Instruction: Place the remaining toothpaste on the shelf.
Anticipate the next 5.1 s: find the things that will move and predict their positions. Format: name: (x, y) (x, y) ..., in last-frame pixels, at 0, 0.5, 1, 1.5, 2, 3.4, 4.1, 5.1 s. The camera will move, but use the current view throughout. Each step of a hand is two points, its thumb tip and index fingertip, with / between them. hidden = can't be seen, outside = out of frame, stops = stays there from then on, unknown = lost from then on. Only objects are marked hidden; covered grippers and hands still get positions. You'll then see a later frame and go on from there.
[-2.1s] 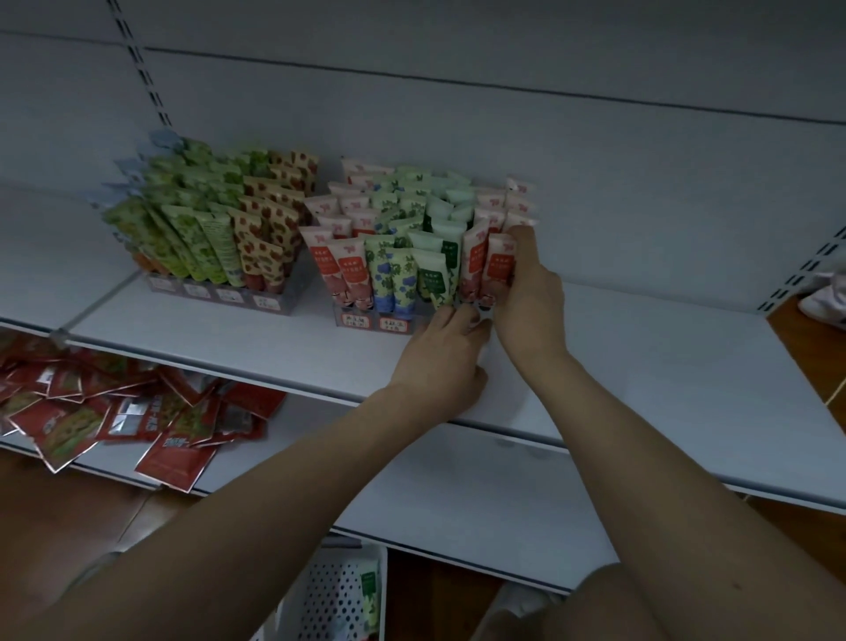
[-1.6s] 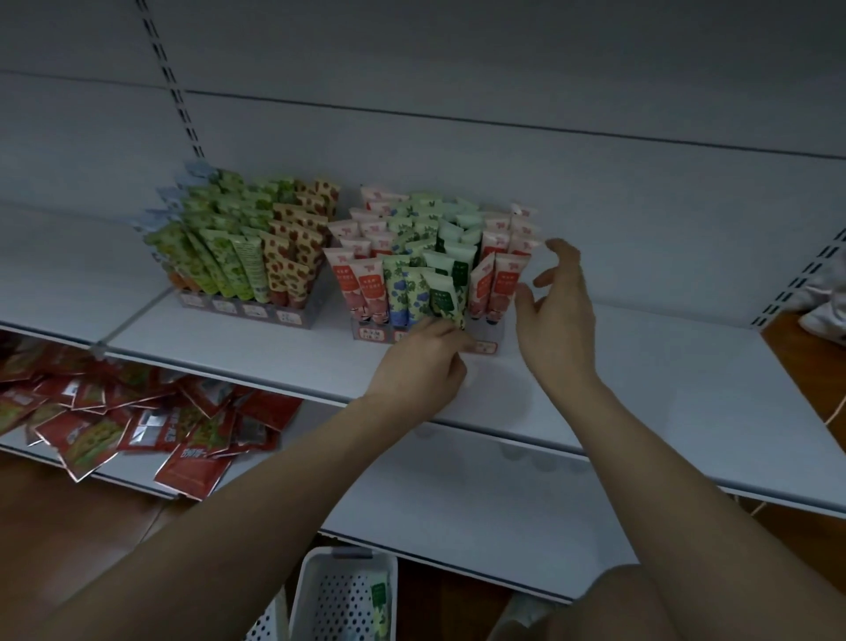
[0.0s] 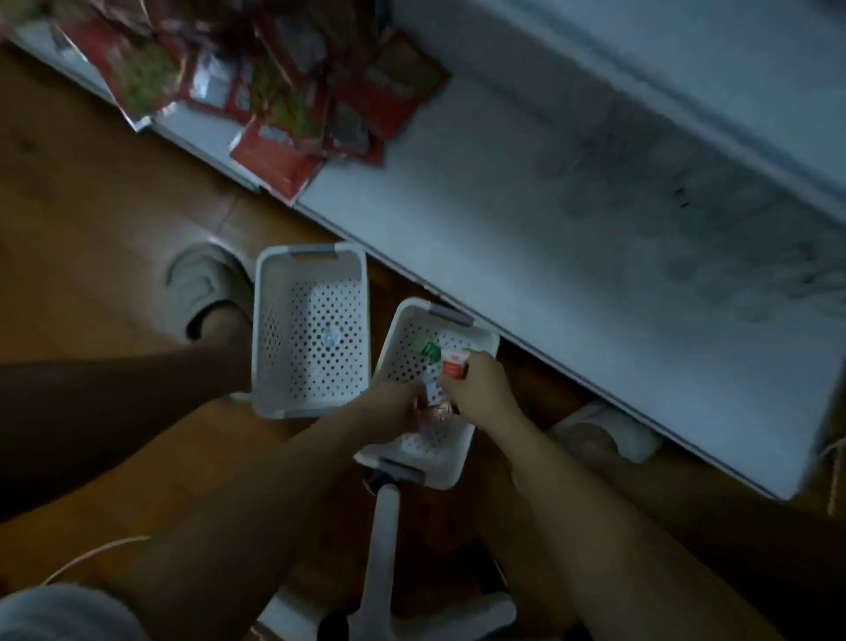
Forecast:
pink tube with red label and black cap: (453, 367) outside outside outside outside hidden hidden hidden
pink tube with red label and black cap: (432, 412) (623, 158) outside outside outside outside outside outside
left hand: (430, 415)/(428, 407) (721, 188)/(703, 158) outside outside outside unknown
right hand: (441, 377)/(448, 384) outside outside outside outside outside outside outside

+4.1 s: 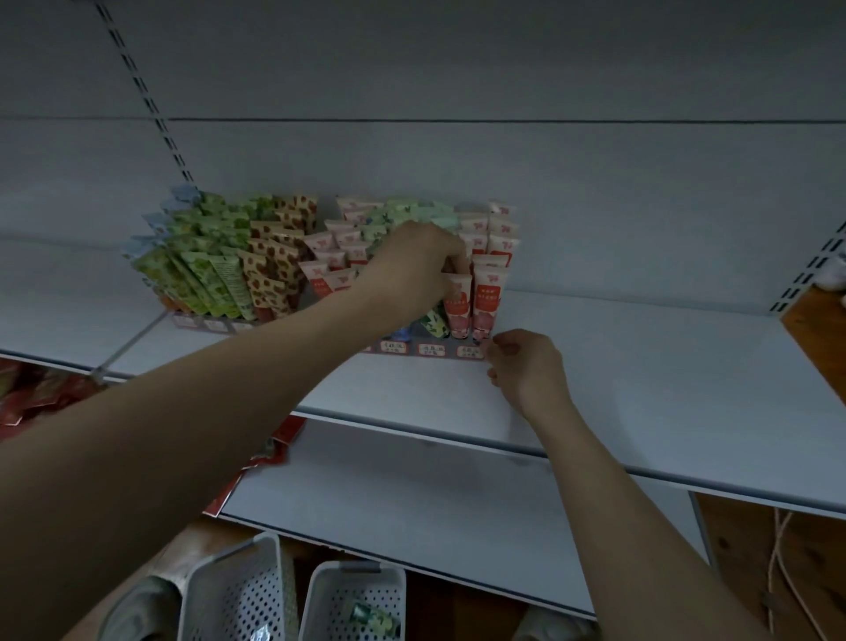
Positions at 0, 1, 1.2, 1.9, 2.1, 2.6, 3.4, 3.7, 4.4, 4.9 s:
green tube with dark green label: (435, 321) (435, 321) (435, 321) (435, 321) (435, 321) (435, 321) (435, 321) (435, 321) (400, 371) (407, 296)
green tube with dark green label: (374, 619) (374, 619) (374, 619) (374, 619) (374, 619) (374, 619) (354, 630) (345, 607) (477, 367) (485, 312)
left hand: (445, 282)/(460, 270) (426, 291)/(447, 290) (441, 283)/(446, 276) (447, 284)/(467, 276) (450, 293)/(472, 268) (366, 457)/(376, 450) outside (303, 549)/(312, 538) (359, 397)/(390, 362) (396, 269)/(408, 237)
right hand: (486, 342)/(485, 349) (487, 343)/(486, 350) (470, 336)/(487, 341) (467, 334)/(486, 348) (468, 338)/(493, 334) (438, 458)/(461, 488) (364, 637)/(366, 629) (337, 617)/(346, 612) (465, 357)/(461, 376) (499, 297)/(497, 295)

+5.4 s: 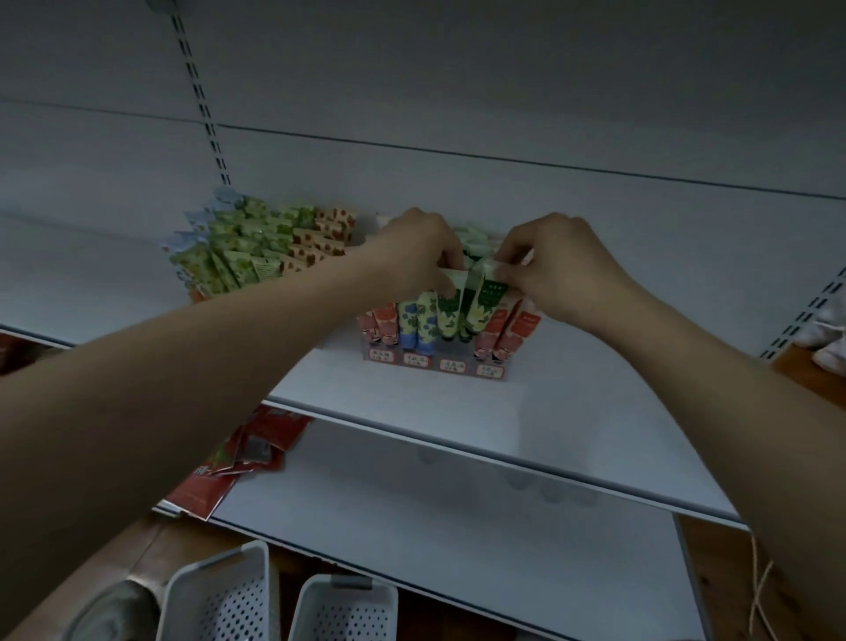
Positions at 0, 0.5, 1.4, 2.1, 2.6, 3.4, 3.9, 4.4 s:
pink tube with red label and black cap: (518, 329) (518, 329) (518, 329) (518, 329) (441, 476) outside outside (401, 561)
green tube with dark green label: (449, 304) (449, 322) (450, 324) (448, 324) (448, 321) hidden hidden (444, 319)
green tube with dark green label: (485, 299) (473, 326) (473, 326) (471, 326) (474, 321) hidden hidden (470, 320)
left hand: (456, 284)/(457, 261) (454, 296)/(458, 282) (452, 306)/(449, 292) (449, 301)/(446, 287) (444, 302)/(447, 273) outside outside (360, 608)/(366, 595)
right hand: (497, 266)/(496, 261) (493, 299)/(478, 292) (485, 300)/(481, 295) (496, 301)/(483, 298) (498, 281)/(496, 276) outside outside (377, 592)/(391, 577)

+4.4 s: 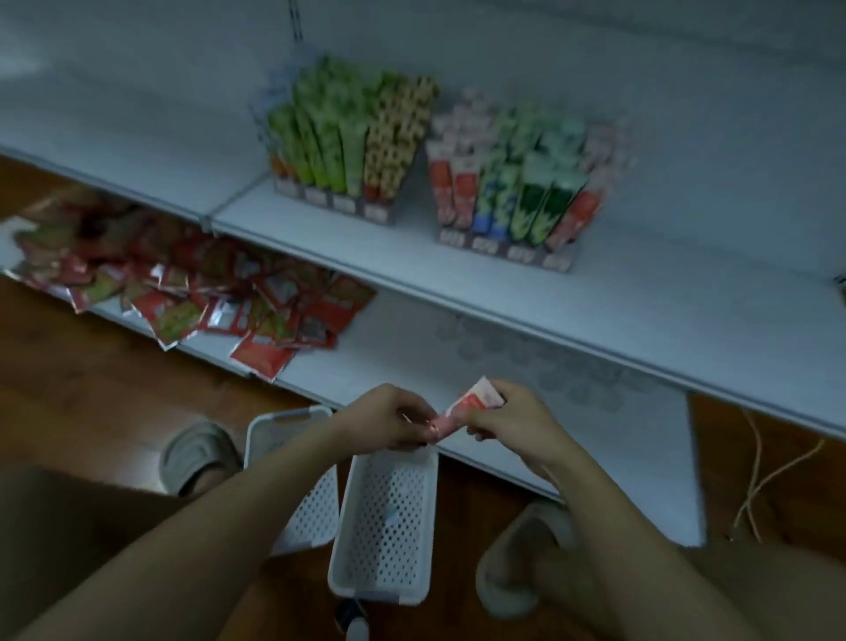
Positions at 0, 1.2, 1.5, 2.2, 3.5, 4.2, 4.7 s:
pink tube with red label and black cap: (461, 411) (610, 213) (603, 211) (599, 210) (602, 213) (600, 214) (607, 208)
green tube with dark green label: (530, 201) (530, 201) (530, 201) (530, 201) (537, 186) (534, 206) (531, 219)
left hand: (430, 436)/(434, 429) (547, 282)/(541, 244) (545, 283)/(553, 228) (563, 215)/(556, 206) (542, 193)/(555, 139) (569, 190)/(577, 149) (565, 164)/(558, 162)
right hand: (450, 422)/(460, 415) (603, 221)/(606, 211) (595, 221)/(599, 212) (589, 223)/(602, 216) (587, 232)/(597, 227) (575, 235)/(600, 222) (591, 188)/(577, 158)

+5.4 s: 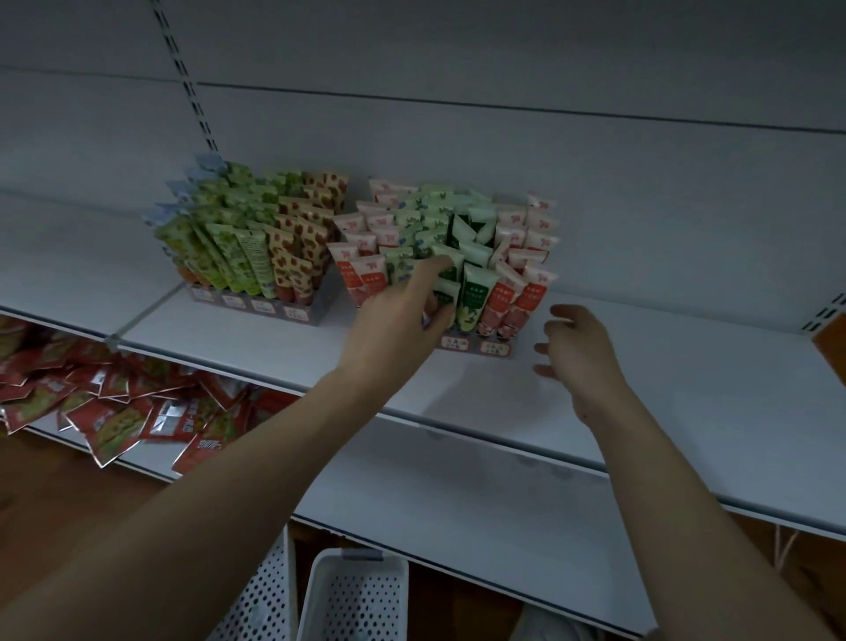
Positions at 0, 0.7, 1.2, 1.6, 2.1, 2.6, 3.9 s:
green tube with dark green label: (473, 299) (473, 299) (462, 373) (473, 362) (511, 383) hidden (496, 395)
left hand: (449, 304)/(449, 257) (450, 287)/(450, 258) (432, 310)/(447, 270) (442, 283)/(466, 248) (441, 277)/(462, 247) (444, 275)/(460, 246) (490, 242)/(484, 247)
right hand: (551, 326)/(549, 307) (436, 350)/(469, 335) (434, 424)/(446, 387) (487, 384)/(491, 366) (532, 336)/(513, 336) (447, 394)/(445, 359) (526, 276)/(501, 298)

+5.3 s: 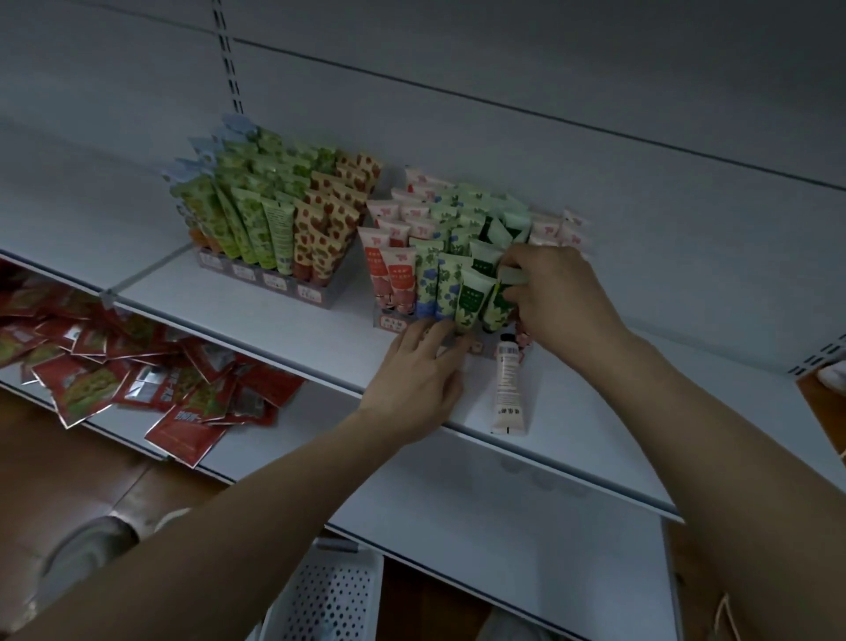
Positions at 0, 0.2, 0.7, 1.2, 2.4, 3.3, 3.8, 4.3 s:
pink tube with red label and black cap: (508, 386) (508, 386) (508, 386) (508, 386) (522, 377) (535, 315) (501, 317) (489, 321)
green tube with dark green label: (502, 299) (497, 301) (488, 311) (494, 295) stops
left hand: (455, 371)/(460, 338) (451, 371)/(460, 336) (447, 376)/(465, 337) (448, 376)/(466, 336) (446, 385)/(472, 343) (494, 366)/(497, 334) (453, 374)/(463, 335) (451, 377)/(464, 335)
right hand: (523, 287)/(501, 273) (520, 290)/(498, 270) (518, 292)/(496, 281) (514, 302)/(519, 264) (512, 401)/(532, 417) (550, 304)/(537, 283) (535, 304)/(525, 300) (540, 284)/(528, 295)

